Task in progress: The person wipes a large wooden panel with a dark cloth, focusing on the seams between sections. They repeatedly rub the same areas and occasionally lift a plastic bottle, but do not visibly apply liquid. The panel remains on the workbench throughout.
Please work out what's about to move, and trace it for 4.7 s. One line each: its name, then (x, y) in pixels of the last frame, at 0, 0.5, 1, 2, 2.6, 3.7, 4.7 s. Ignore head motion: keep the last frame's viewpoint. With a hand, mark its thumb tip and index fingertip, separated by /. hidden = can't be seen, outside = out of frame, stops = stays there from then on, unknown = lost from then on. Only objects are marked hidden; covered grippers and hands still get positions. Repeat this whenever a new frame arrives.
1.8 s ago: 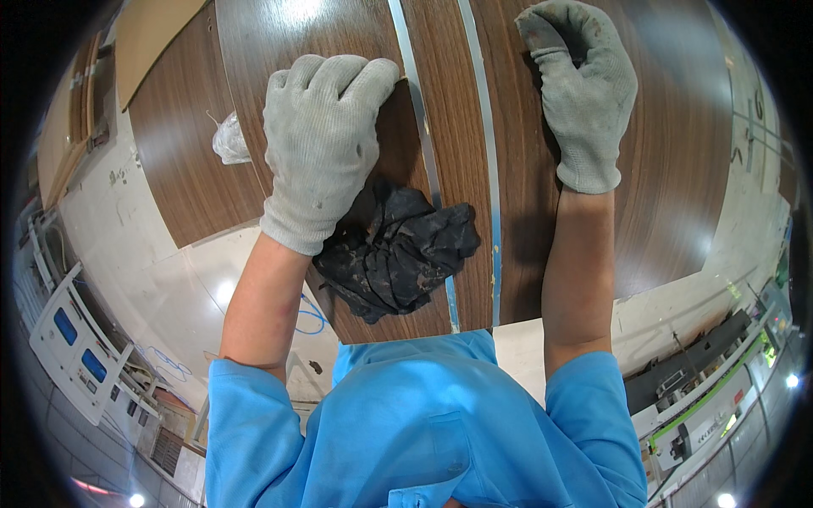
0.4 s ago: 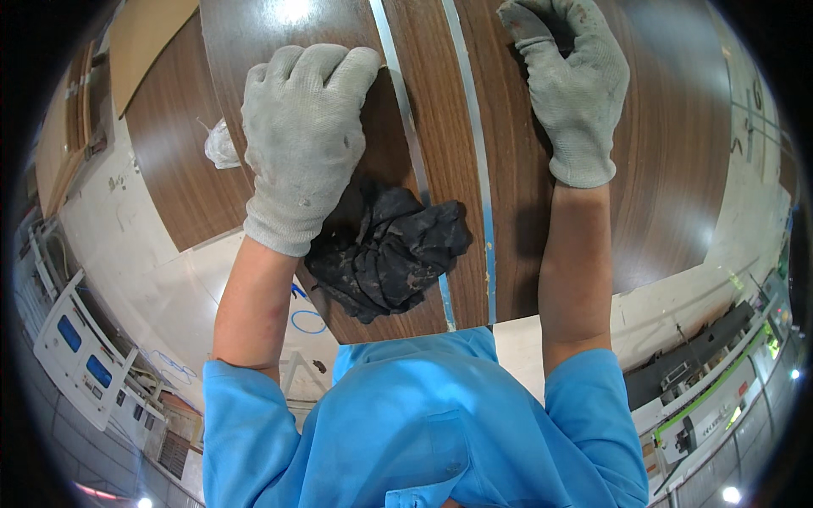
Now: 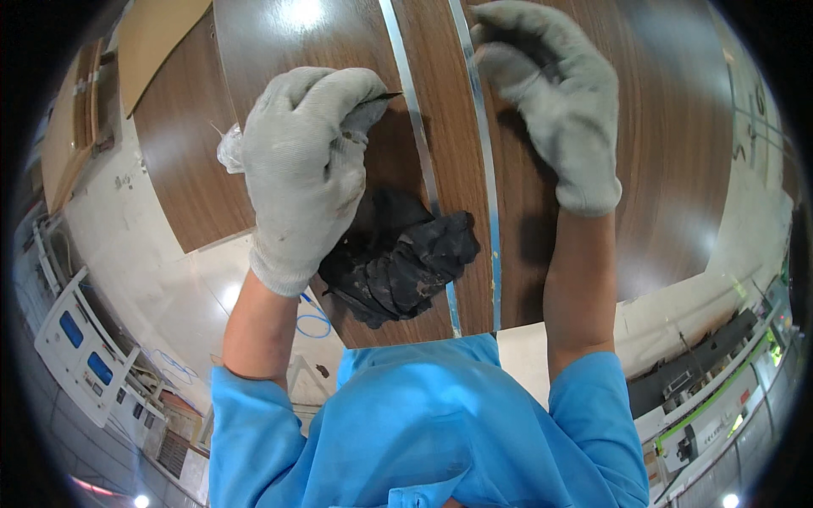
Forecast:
small metal scraper blade: (386, 97) (366, 95) (391, 84) (395, 102) (394, 101) (396, 90) (423, 284)
left hand: (355, 116)/(375, 88) (345, 110)/(358, 87) (358, 108)/(381, 79) (361, 121)/(384, 99) (359, 122)/(384, 98) (358, 109)/(385, 82) (403, 289)/(404, 263)
right hand: (473, 46)/(479, 9) (550, 31)/(528, 23) (550, 27)/(535, 28) (533, 9)/(526, 27) (535, 9)/(532, 26) (537, 10)/(533, 23) (420, 291)/(389, 226)

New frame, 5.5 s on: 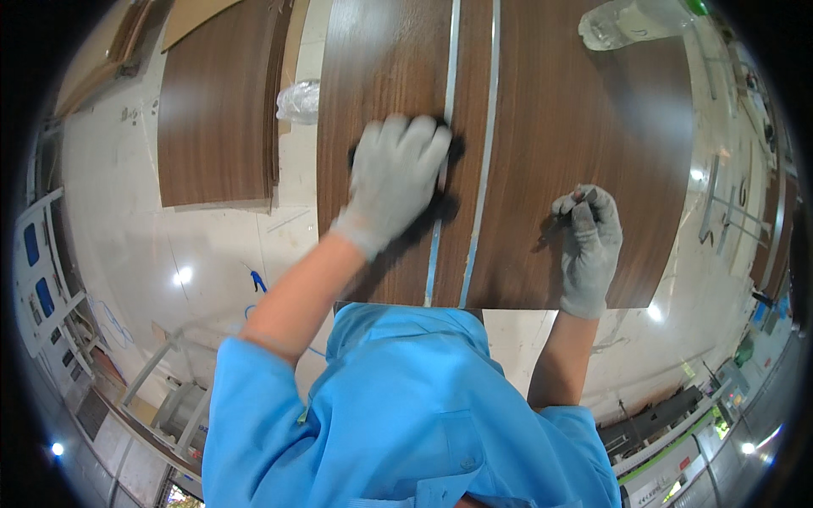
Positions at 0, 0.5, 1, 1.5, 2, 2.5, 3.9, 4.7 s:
dark cloth rag: (434, 184) (444, 133) (449, 104) (458, 144) (440, 192) (412, 171) (432, 87) (421, 252)
small metal scraper blade: (559, 218) (589, 232) (588, 235) (544, 269) (553, 222) (576, 186) (584, 177) (580, 173)
left hand: (444, 153)/(451, 134) (441, 103)/(443, 90) (450, 73)/(455, 59) (456, 113)/(461, 105) (442, 164)/(447, 148) (419, 140)/(417, 127) (434, 47)/(434, 39) (421, 231)/(421, 226)
right hand: (581, 207)/(576, 194) (619, 220)/(613, 212) (603, 219)/(600, 206) (558, 252)/(558, 237) (564, 202)/(561, 191) (591, 152)/(583, 144) (605, 146)/(596, 136) (600, 141)/(590, 127)

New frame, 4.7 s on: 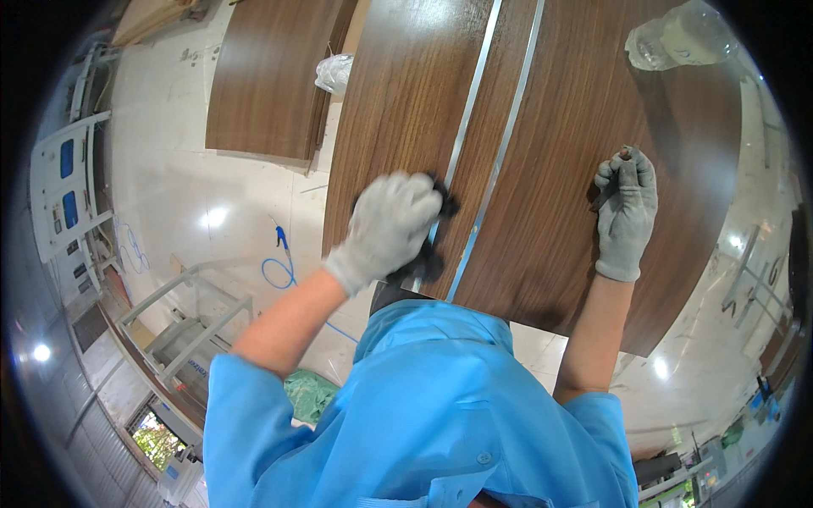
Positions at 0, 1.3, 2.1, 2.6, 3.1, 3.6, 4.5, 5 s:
dark cloth rag: (426, 235) (384, 238) (589, 226) (558, 224) stops
small metal scraper blade: (605, 193) (549, 179) (630, 282) (465, 256) (486, 238) (516, 105) (507, 253) (434, 144)
left hand: (430, 215)/(430, 209) (382, 253)/(380, 233) (575, 277)/(576, 207) (461, 265)/(479, 243) (439, 239)/(442, 212) (362, 210)/(334, 188) (509, 268)/(520, 245) (404, 158)/(428, 135)
right hand: (631, 164)/(624, 148) (556, 181)/(550, 162) (654, 279)/(663, 266) (478, 272)/(479, 258) (528, 249)/(523, 226) (536, 107)/(506, 97) (537, 285)/(506, 262) (579, 92)/(576, 78)

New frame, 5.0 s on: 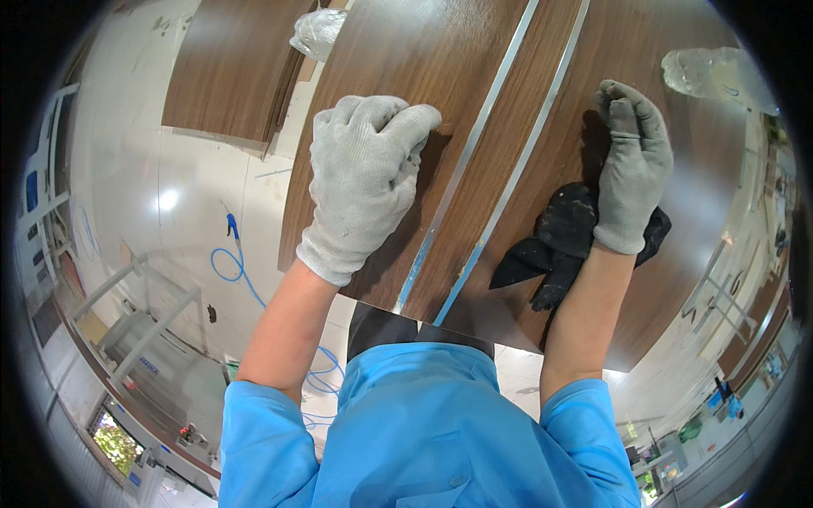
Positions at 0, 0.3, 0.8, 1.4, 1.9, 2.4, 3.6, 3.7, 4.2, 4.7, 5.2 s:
small metal scraper blade: (433, 131) (452, 129) (466, 120) (465, 125) (466, 124) (464, 125) (462, 130) (462, 130) (463, 122) stops
left hand: (391, 145)/(429, 118) (408, 132)/(447, 110) (422, 120)/(459, 107) (422, 125)/(461, 111) (425, 123)/(463, 112) (422, 124)/(459, 110) (423, 124)/(458, 118) (423, 125)/(459, 119) (423, 118)/(457, 107) (422, 117)/(462, 111) (416, 118)/(456, 109)

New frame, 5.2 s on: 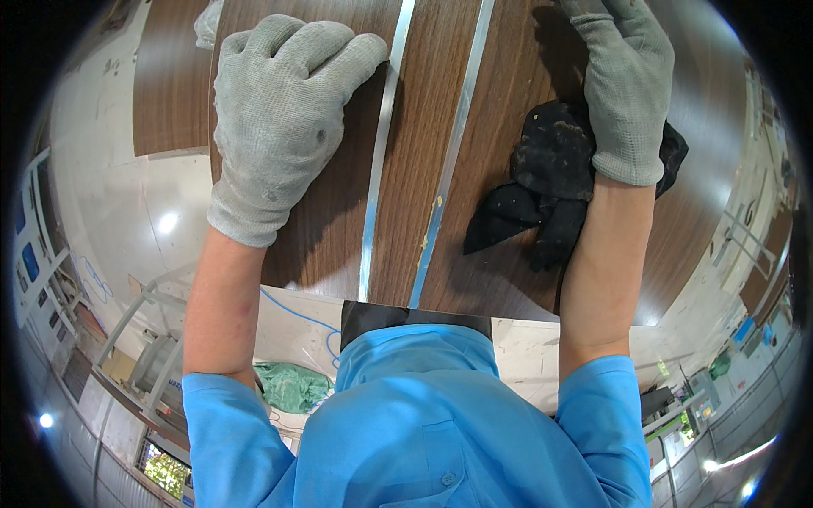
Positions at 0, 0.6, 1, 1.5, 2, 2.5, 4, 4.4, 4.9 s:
small metal scraper blade: (384, 63) (379, 84) (384, 54) (377, 91) (367, 190) (367, 208) (395, 9) outside (548, 5)
left hand: (329, 74)/(369, 49) (329, 90)/(366, 68) (329, 65)/(366, 39) (334, 99)/(368, 81) (336, 216)/(352, 186) (339, 228)/(358, 200) (343, 20)/outside outside (521, 6)/outside
right hand: outside outside outside outside outside outside outside outside (501, 42)/outside

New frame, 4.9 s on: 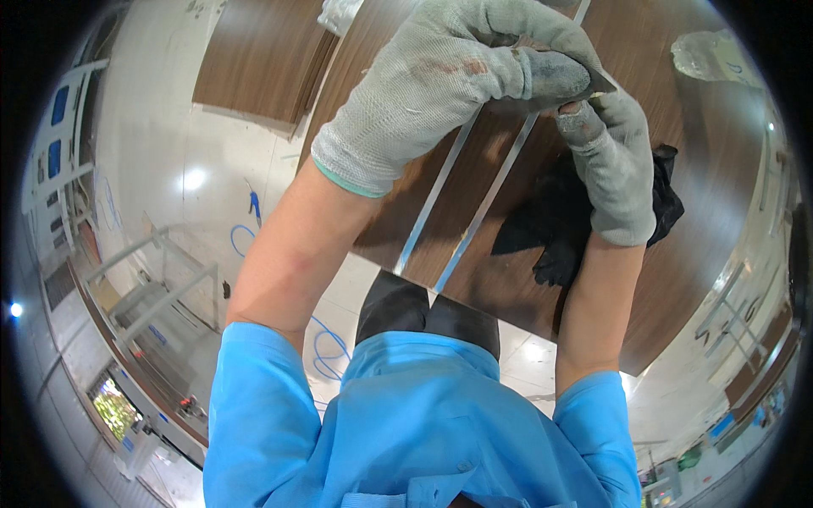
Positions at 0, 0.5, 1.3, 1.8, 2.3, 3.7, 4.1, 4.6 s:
small metal scraper blade: (594, 84) (600, 225) (657, 359) (636, 358) (585, 363) (602, 335) (570, 290) (488, 265)
clear plastic bottle with green cap: (718, 58) (718, 58) hidden (377, 151) (343, 260) outside (439, 13) (457, 42)
left hand: (578, 83)/(591, 64) (450, 161)/(409, 98) (716, 65)/outside (400, 157)/(369, 74) (328, 265)/(345, 228) outside (426, 22)/outside (368, 142)/(349, 105)
right hand: (562, 100)/(543, 60) (608, 219)/(602, 204) (673, 356)/(671, 348) (655, 357)/(659, 344) (608, 361)/(611, 347) (617, 332)/(618, 314) (576, 287)/(575, 274) (488, 266)/(490, 255)

